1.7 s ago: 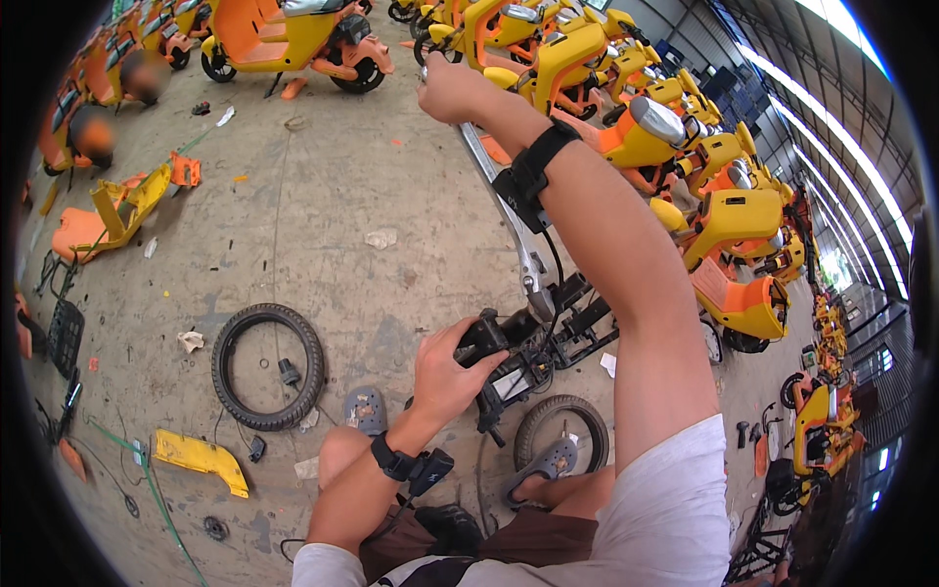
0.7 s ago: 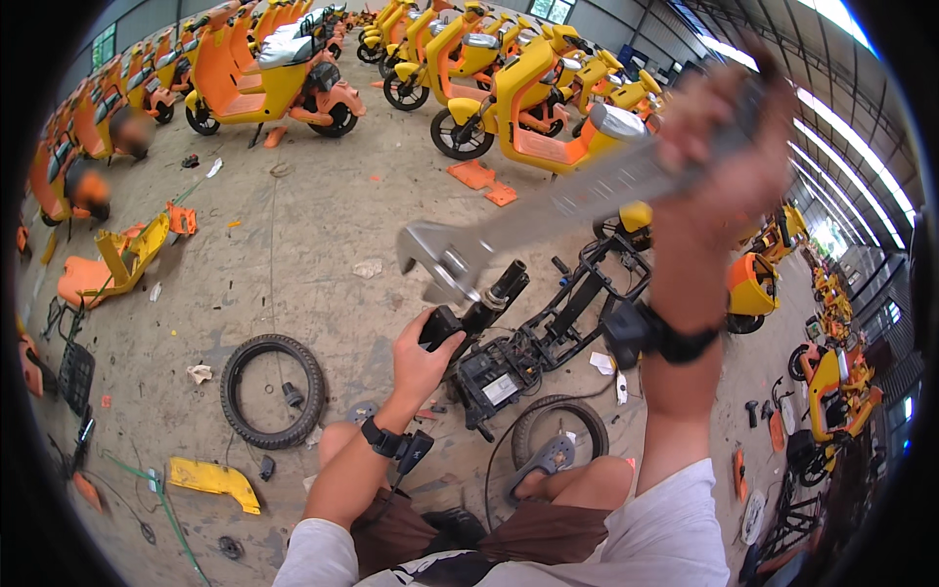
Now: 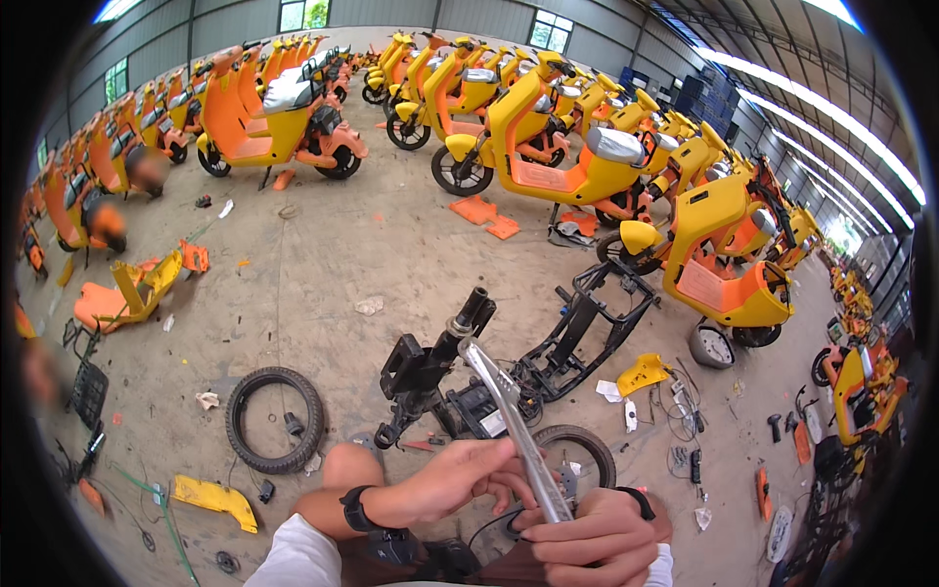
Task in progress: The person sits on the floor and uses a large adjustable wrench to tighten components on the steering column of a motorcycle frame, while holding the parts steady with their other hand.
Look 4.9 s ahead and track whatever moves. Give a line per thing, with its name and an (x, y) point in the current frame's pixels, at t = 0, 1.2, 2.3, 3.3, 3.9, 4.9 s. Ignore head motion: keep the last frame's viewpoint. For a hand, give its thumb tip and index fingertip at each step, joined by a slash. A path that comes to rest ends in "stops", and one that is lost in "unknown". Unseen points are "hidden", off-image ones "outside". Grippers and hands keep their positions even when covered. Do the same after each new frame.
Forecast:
large silver adjustable wrench: (516, 429) (482, 411) (479, 395) (478, 405) (472, 413) (379, 365)
left hand: (497, 432)/(542, 454) (383, 355)/(388, 357) (422, 364)/(401, 349) (424, 363)/(400, 350) (422, 366)/(399, 348) (429, 372)/(413, 351)
right hand: outside (468, 578)/(471, 551) (449, 568)/(453, 530) (466, 570)/(462, 544) (446, 548)/(445, 538) (244, 408)/(267, 409)

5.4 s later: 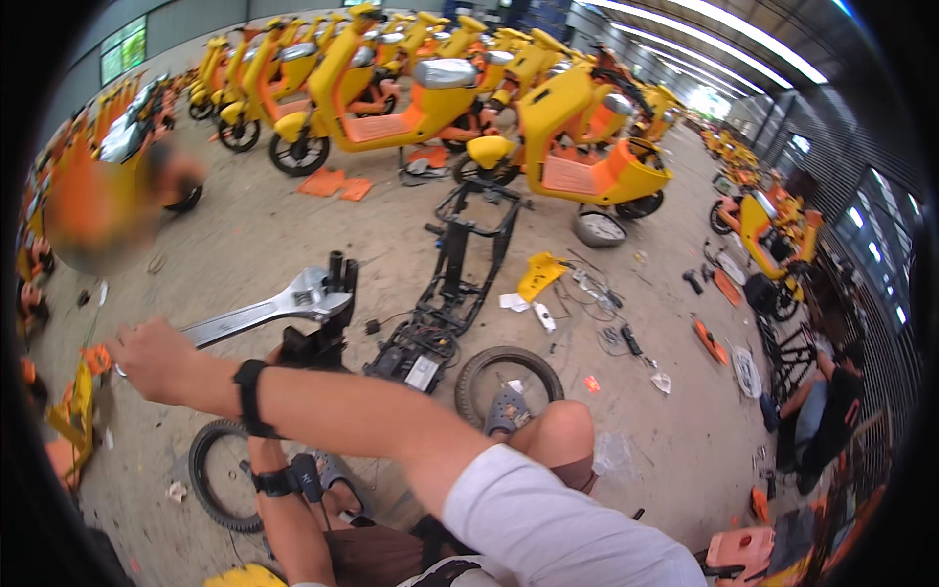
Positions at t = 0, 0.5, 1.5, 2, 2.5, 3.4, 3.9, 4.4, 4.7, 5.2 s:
large silver adjustable wrench: (242, 318) (252, 288) hidden hidden (297, 158) (359, 366) (356, 375) (336, 381) (279, 386) (227, 330)
left hand: (287, 381)/(281, 353) (300, 381)/(284, 355) (302, 371)/(284, 353) (315, 372)/(288, 352) (314, 368)/(285, 350) stops
right hand: (135, 369)/(130, 354) (144, 299)/(142, 289) (164, 122)/(178, 104) (145, 129)/(156, 113) outside (452, 527)/(461, 514) (420, 538)/(416, 526) (370, 556)/(355, 546) (243, 536)/(220, 518) (130, 386)/(121, 373)

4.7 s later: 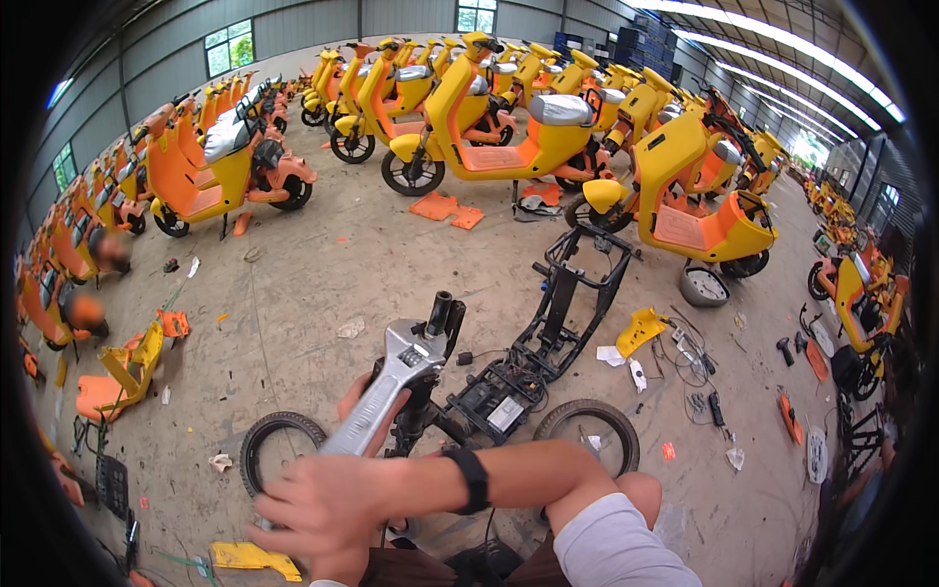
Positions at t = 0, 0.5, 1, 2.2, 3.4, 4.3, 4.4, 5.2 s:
large silver adjustable wrench: (367, 415) (323, 342) (364, 295) (339, 263) (563, 418) (565, 422) (567, 422) (592, 389)
left hand: (408, 393)/(384, 375) (413, 393)/(379, 370) (415, 396)/(388, 372) (389, 388)/(369, 371) (390, 388)/(370, 371) (395, 389)/(374, 371) (396, 391)/(373, 372) (409, 388)/(374, 362)
right hand: (286, 540)/(268, 520) (206, 370)/(199, 356) (230, 253)/(231, 240) (260, 53)/(265, 29) (576, 380)/(578, 380) (585, 395)/(588, 390) (588, 407)/(592, 400) (626, 407)/(640, 393)

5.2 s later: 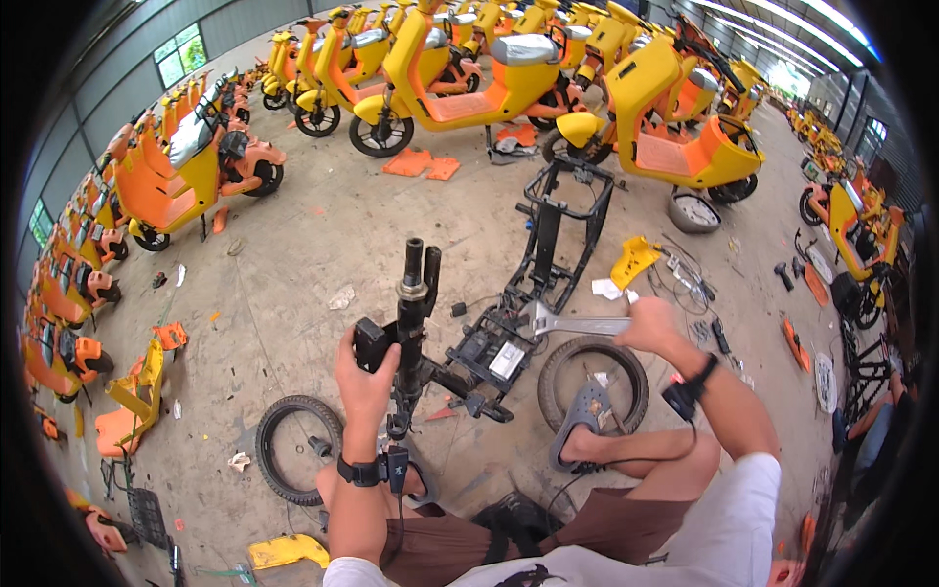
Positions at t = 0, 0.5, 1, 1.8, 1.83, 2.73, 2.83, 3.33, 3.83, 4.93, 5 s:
large silver adjustable wrench: (587, 324) (465, 298) (460, 393) (481, 390) (481, 390) (495, 387) (495, 386) (501, 381) (520, 362) (443, 413) (440, 413)
left hand: (394, 348)/(355, 328) (456, 370)/(488, 335) (451, 398)/(485, 407) (464, 399)/(502, 406) (465, 399)/(501, 403) (482, 389)/(506, 376) (485, 391)/(507, 390) (489, 383)/(509, 366) (517, 363)/(537, 346) (362, 342)/(357, 330) (362, 343)/(356, 330)
right hand: (625, 339)/(637, 323) (472, 434)/(491, 424) (498, 363)/(476, 375) (469, 344)/(455, 363) (469, 343)/(455, 363) (467, 320)/(456, 355) (468, 320)/(458, 355) (490, 320)/(460, 351) (626, 462)/(634, 417) (451, 535)/(451, 519) (446, 531)/(444, 516)

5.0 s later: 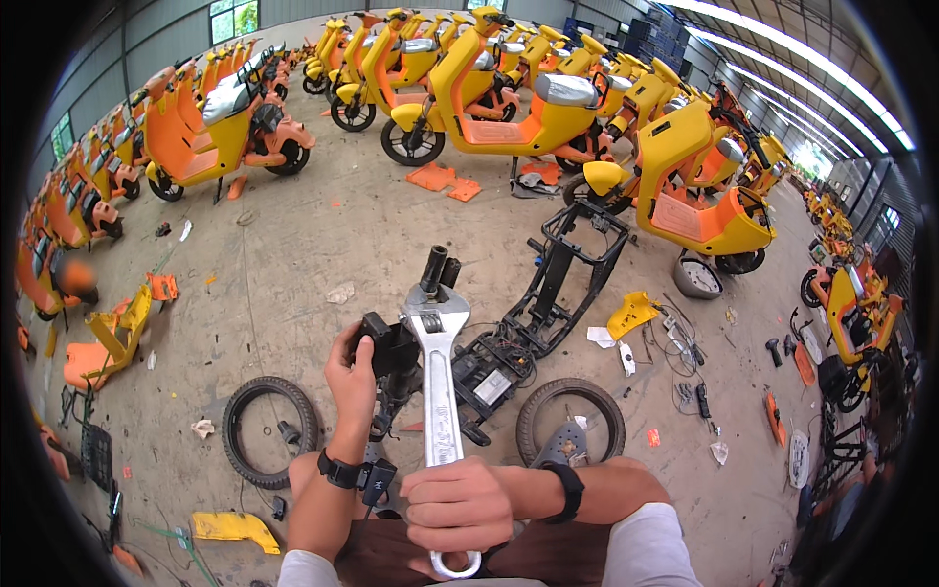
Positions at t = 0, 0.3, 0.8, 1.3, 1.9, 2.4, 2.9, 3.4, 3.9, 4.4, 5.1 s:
large silver adjustable wrench: (442, 418) (422, 403) (362, 386) (332, 269) (241, 227) (485, 438) (488, 389) (493, 375) (455, 399) (468, 408) (446, 406)
left hand: (364, 337)/(361, 323) (380, 338)/(371, 324) (386, 344)/(361, 323) (402, 350)/(374, 321) (404, 342)/(380, 319) (399, 342)/(373, 323) (394, 349)/(366, 326) (391, 353)/(362, 331) (385, 348)/(359, 327) (372, 342)/(349, 321) (385, 348)/(358, 327)
right hand: (425, 537)/(426, 521) (395, 517)/(394, 497) (276, 460)/(287, 448) (222, 256)/(228, 252) (142, 89)/(205, 104) (642, 528)/(638, 509) (514, 521)/(526, 493) (528, 532)/(529, 512) (436, 552)/(443, 533) (443, 567)/(443, 542) (434, 562)/(437, 540)

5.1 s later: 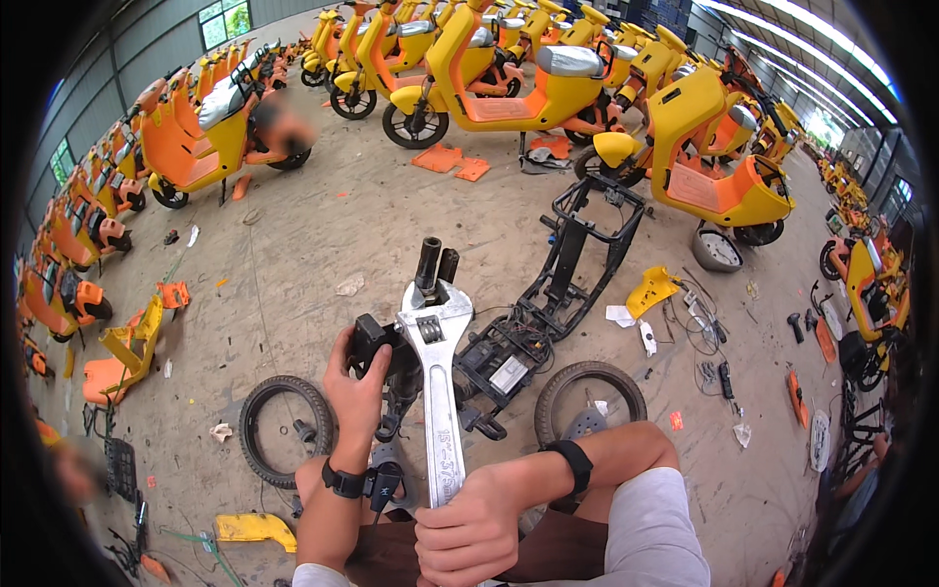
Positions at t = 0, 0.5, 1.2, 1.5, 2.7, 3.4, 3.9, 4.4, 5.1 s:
large silver adjustable wrench: (442, 418) (436, 418) (488, 418) (492, 407) (388, 412) (307, 304) (298, 342) (268, 396) (496, 446)
right hand: (430, 583)/(433, 561) outside/(419, 565) (514, 566)/(510, 531) (540, 557)/(526, 508) (358, 499)/(323, 488) (210, 331)/(213, 326) (201, 384)/(188, 368) (182, 439)/(164, 417) (711, 498)/(657, 465)

